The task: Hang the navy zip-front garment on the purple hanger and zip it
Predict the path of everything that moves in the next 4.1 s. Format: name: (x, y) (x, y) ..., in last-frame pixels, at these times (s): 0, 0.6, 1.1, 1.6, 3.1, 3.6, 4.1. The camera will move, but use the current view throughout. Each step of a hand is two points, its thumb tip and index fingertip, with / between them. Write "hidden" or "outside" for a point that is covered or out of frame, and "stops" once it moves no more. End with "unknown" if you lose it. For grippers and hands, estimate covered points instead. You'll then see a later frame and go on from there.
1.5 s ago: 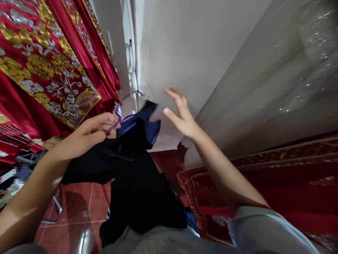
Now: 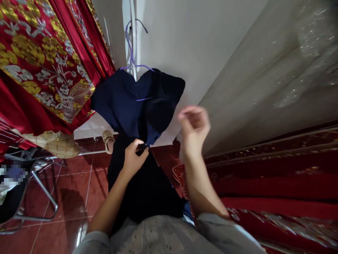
navy zip-front garment: (138, 131) (140, 136) (139, 134) (140, 127) (141, 137) (139, 146) (136, 145)
left hand: (148, 148)/(145, 146) (147, 154)/(144, 154) (145, 155)/(145, 158) (149, 144)/(153, 138) (101, 118)/(100, 125) (143, 112)/(147, 107) (123, 132)/(117, 135)
right hand: (177, 116)/(183, 113) (146, 148)/(145, 148) (151, 136)/(150, 138) (152, 62)/(157, 67) (148, 139)/(148, 140) (133, 128)/(130, 122) (148, 97)/(142, 88)

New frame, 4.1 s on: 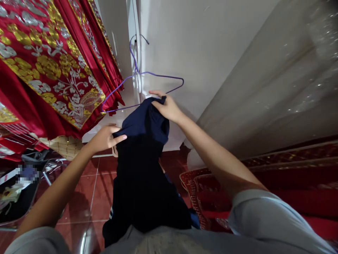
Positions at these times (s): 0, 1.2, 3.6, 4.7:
navy zip-front garment: (141, 150) (139, 147) (144, 132) (139, 137)
purple wire hanger: (139, 79) (154, 76) (102, 72) (144, 64)
left hand: (128, 136)/(123, 139) (114, 106)/(116, 102) (108, 81)/(106, 83) (123, 126)/(124, 125)
right hand: (154, 103)/(148, 94) (161, 112)/(163, 112) (181, 80)/(168, 85) (163, 99)/(175, 67)

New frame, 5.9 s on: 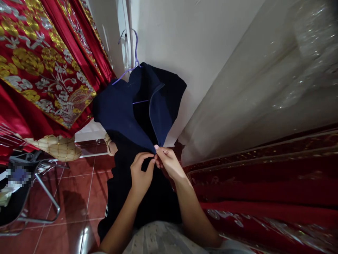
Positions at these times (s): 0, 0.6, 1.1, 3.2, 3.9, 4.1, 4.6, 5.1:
navy zip-front garment: (137, 138) (133, 137) (134, 137) (141, 145) (138, 146) (138, 157) (134, 158) (145, 172)
left hand: (155, 159)/(155, 157) (146, 157)/(147, 158) (145, 159)/(146, 162) (138, 140)/(143, 144) (123, 144)/(123, 149) (124, 142)/(125, 148) (131, 123)/(135, 111) (150, 170)/(158, 152)
right hand: (155, 145)/(156, 160) (146, 153)/(151, 163) (145, 79)/(146, 84) (149, 137)/(153, 129) (153, 114)/(151, 113) (149, 125)/(147, 129) (130, 147)/(128, 141) (139, 158)/(162, 155)

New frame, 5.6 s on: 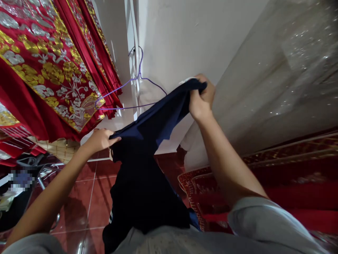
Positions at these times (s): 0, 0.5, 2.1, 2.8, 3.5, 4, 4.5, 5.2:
navy zip-front garment: (143, 145) (139, 156) (145, 137) (134, 161) (139, 138) (145, 138) stops
purple wire hanger: (137, 83) (137, 83) (137, 83) (124, 90) (106, 78) (142, 82) stops
left hand: (124, 139)/(113, 143) (116, 149)/(109, 153) (121, 88)/(115, 89) (125, 88)/(133, 94) (96, 82)/(88, 73) (138, 141)/(140, 131) (142, 137)/(140, 136) (148, 148)/(128, 133)
right hand: (190, 82)/(184, 89) (152, 105)/(161, 112) (184, 96)/(174, 99) (156, 171)/(148, 160) (173, 58)/(171, 71) unknown

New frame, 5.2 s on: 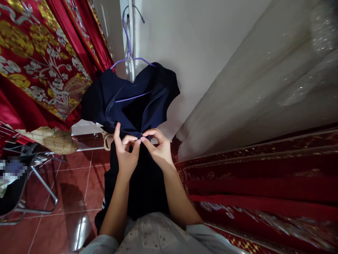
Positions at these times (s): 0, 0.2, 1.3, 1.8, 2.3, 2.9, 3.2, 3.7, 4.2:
navy zip-front garment: (135, 131) (135, 130) (135, 127) (136, 131) (134, 135) (140, 147) (137, 144) (133, 147) (128, 142)
purple wire hanger: (130, 61) (130, 61) (130, 61) (130, 61) (130, 61) (130, 61) (130, 61) (130, 61) (149, 57)
left hand: (140, 140)/(117, 124) (140, 141)/(119, 122) (138, 139)/(140, 139) (142, 71)/(137, 75) (93, 120)/(98, 133) (144, 127)/(149, 118) (126, 126)/(121, 136) (110, 138)/(104, 141) (116, 85)/(119, 78)
right hand: (143, 137)/(143, 137) (143, 138)/(142, 139) (142, 51)/(147, 60) (138, 80)/(145, 88) (143, 132)/(146, 137) (138, 138)/(136, 139) (150, 92)/(144, 88) (144, 101)/(151, 107) (145, 104)/(144, 111)

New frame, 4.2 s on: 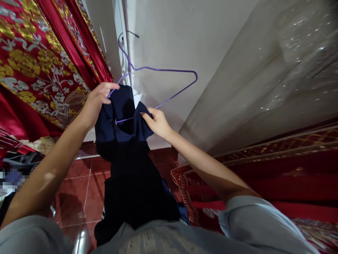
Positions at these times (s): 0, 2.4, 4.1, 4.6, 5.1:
navy zip-front garment: (127, 148) (121, 155) (128, 139) stops
purple wire hanger: (140, 76) (94, 111) (133, 73) stops
left hand: (114, 97)/(117, 91) (114, 107)/(106, 117) (119, 153)/(114, 150) (121, 155)/(119, 151) (122, 159)/(119, 155)
right hand: (141, 113)/(141, 119) (149, 157)/(134, 151) (143, 140)/(143, 137) (135, 143)/(138, 145) (134, 145)/(136, 146)

